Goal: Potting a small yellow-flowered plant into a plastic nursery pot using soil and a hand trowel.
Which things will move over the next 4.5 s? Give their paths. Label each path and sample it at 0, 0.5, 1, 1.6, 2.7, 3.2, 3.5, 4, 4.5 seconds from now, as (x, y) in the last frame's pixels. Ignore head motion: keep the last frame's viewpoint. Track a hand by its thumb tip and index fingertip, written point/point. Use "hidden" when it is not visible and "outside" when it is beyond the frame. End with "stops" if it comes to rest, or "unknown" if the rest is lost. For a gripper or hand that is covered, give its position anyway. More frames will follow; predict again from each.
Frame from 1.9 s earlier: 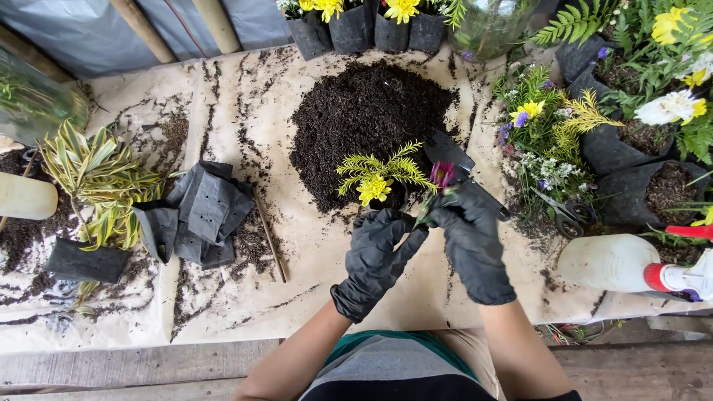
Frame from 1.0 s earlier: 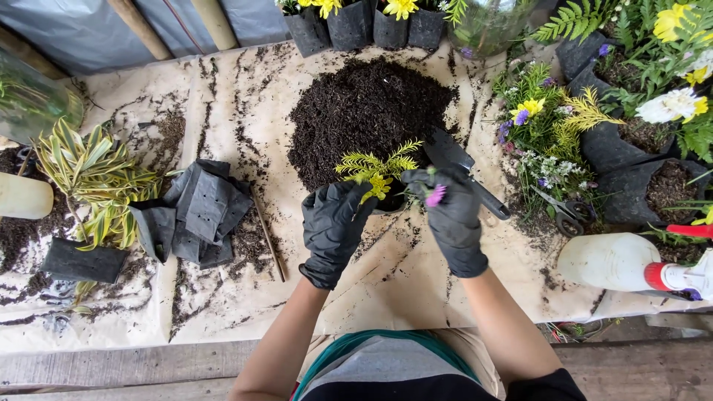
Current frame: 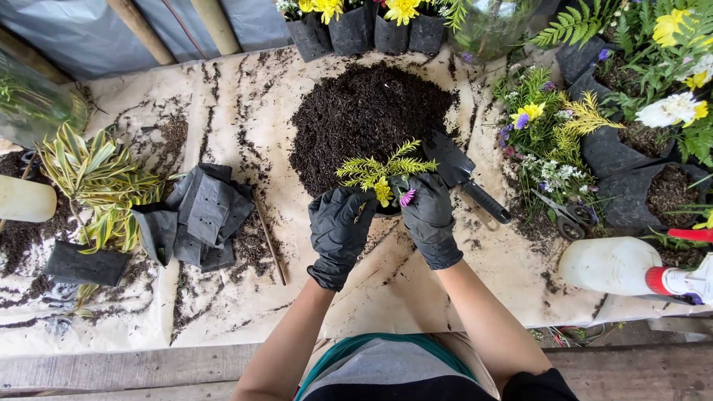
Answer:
white spray bottle with red trigger: (631, 268) (631, 268) (631, 268) (631, 268) (631, 268) (626, 268) (618, 259) (473, 244) (456, 234)
left hand: (372, 201)/(373, 193) (372, 199)/(371, 193) (371, 196)/(369, 190) (367, 204)/(364, 187) (380, 216)/(371, 203) (357, 221)/(353, 214) (370, 233)/(376, 229) (301, 174)/(304, 177) (302, 175)/(306, 179)
right hand: (402, 188)/(406, 173) (393, 194)/(391, 185) (399, 201)/(402, 183) (403, 201)/(404, 171) (520, 240)/(520, 226) (676, 274)/outside (643, 240)/(657, 218) (445, 216)/(451, 197) (417, 215)/(433, 202)

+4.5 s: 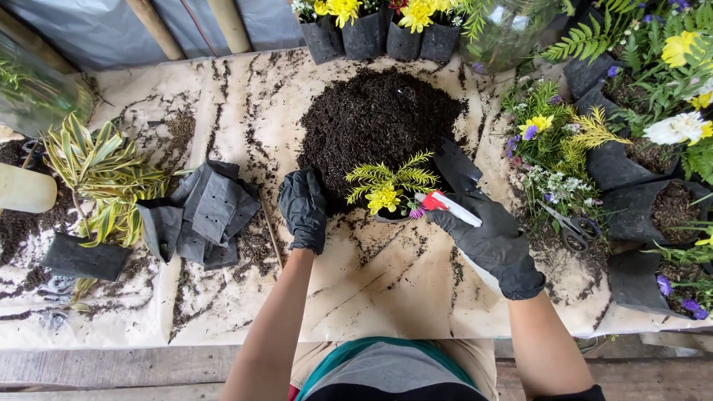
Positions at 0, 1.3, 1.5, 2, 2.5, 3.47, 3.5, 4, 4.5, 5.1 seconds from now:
white spray bottle with red trigger: (470, 238) (470, 232) (470, 232) (471, 231) (463, 231) (475, 230) (476, 230) (477, 232) (551, 259) (630, 267)
right hand: (426, 218)/(442, 206) (424, 202)/(436, 195) (426, 203)/(436, 200) (428, 204)/(433, 203) (417, 219)/(424, 207) (433, 200)/(440, 193) (436, 199)/(442, 191) (438, 200)/(451, 190) (553, 224)/(571, 206) outside/(709, 284)

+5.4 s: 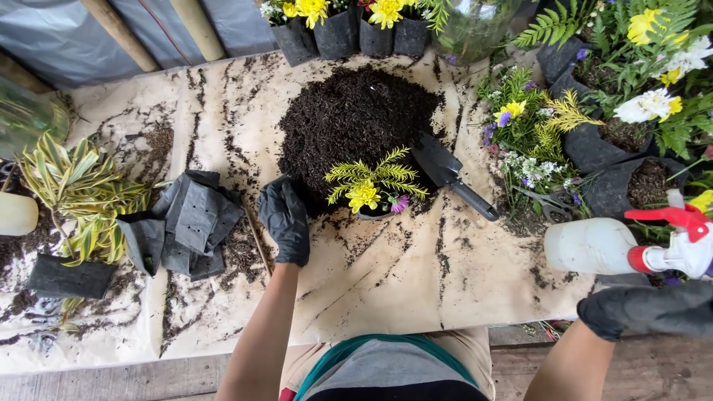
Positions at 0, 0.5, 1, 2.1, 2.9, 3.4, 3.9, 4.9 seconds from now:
purple flower sprig: (400, 204) (400, 204) (348, 242) (258, 96) (264, 56) (264, 62) (263, 66) (266, 59)
black nursery pot with yellow flower and fronds: (371, 199) (375, 200) (328, 233) (253, 91) (261, 54) (262, 58) (260, 58) (269, 58)
left hand: (283, 188)/(294, 182) (377, 221)/(353, 193) (351, 245)/(311, 226) (278, 148)/(267, 163) (286, 86)/(254, 69) (296, 100)/(260, 82) (283, 83)/(240, 63) (379, 251)/(392, 225)
right hand: (700, 274)/outside (405, 223)/(412, 201) (350, 253)/(351, 220) (241, 127)/(266, 124) (277, 113)/(270, 109) (286, 134)/(274, 130) (302, 34)/(293, 26) (397, 232)/(398, 223)

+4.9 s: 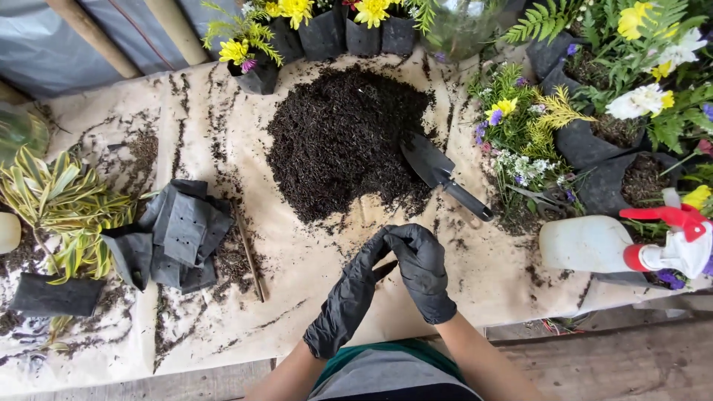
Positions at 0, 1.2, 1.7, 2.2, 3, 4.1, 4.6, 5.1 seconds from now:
black hand trowel: (443, 178) (464, 190) (438, 213) (454, 123) (402, 141) (339, 211) (387, 186) (409, 233)
left hand: (372, 258)/(383, 230) (255, 175)/(258, 161) (278, 146)/(285, 125) (261, 108)/(259, 98) (319, 92)/(315, 80) (246, 168)/(236, 159) (275, 125)/(276, 127) (302, 92)/(306, 72)
right hand: (389, 236)/(390, 226) (460, 197)/(476, 186) (443, 227)/(467, 201) (454, 146)/(449, 125) (404, 168)/(408, 140) (366, 224)/(351, 210) (404, 194)/(398, 185) (416, 259)/(416, 229)

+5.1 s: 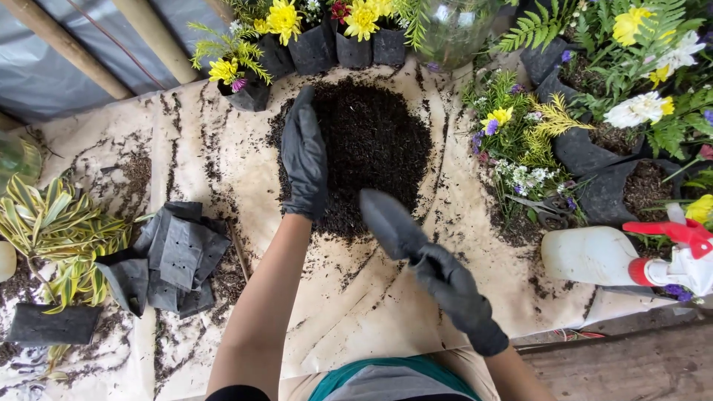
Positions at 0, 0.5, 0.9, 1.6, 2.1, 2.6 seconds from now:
black hand trowel: (412, 247) (331, 253) (366, 201) (387, 261) (403, 167) (370, 272)
left hand: (299, 111)/(304, 88) (287, 116)/(319, 77) (267, 204)/(259, 186) (273, 194)/(252, 187) (274, 192)/(261, 183) (261, 196)/(255, 185)
right hand: (419, 276)/(419, 245) (341, 259)/(332, 251) (383, 214)/(379, 198) (408, 263)/(388, 253) (402, 191)/(398, 170) (385, 285)/(371, 271)

